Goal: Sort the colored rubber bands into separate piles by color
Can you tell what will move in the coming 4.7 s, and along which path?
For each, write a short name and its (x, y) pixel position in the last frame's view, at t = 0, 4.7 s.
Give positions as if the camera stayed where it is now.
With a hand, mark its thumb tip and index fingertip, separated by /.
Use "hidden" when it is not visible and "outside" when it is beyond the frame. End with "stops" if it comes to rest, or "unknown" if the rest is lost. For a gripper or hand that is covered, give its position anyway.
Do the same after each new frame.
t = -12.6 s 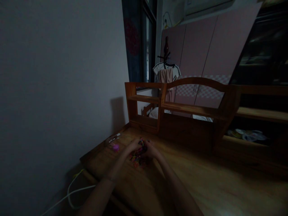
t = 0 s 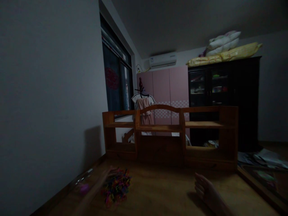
clear bottle with pink cap: (80, 187) (95, 168)
left hand: (114, 164)/(117, 171) (108, 160)/(103, 158)
right hand: (197, 175)/(203, 185) (169, 197)/(174, 205)

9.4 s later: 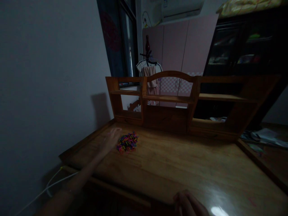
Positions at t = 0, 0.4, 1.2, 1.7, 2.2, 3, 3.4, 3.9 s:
pile of colored rubber bands: (128, 142) (129, 142) (144, 146) (159, 151) (166, 153) stops
left hand: (120, 132)/(121, 130) (125, 132)/(127, 135) (141, 133)/(146, 138) (161, 136)/(164, 143) (162, 134)/(168, 139) unknown

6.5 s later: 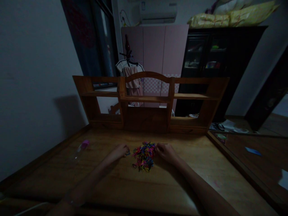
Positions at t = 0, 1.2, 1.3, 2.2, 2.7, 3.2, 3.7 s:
clear bottle with pink cap: (81, 149) (81, 149) (81, 149) (133, 139) (162, 134) (170, 141) (165, 141)
left hand: (127, 150)/(130, 151) (135, 147)/(139, 144) (124, 143)/(125, 137) unknown
right hand: (158, 148)/(158, 152) (146, 173)/(146, 143) (146, 172)/(145, 146) (147, 160)/(148, 141) (165, 135)/(161, 134) (167, 140)/(169, 141) (165, 137)/(166, 137)

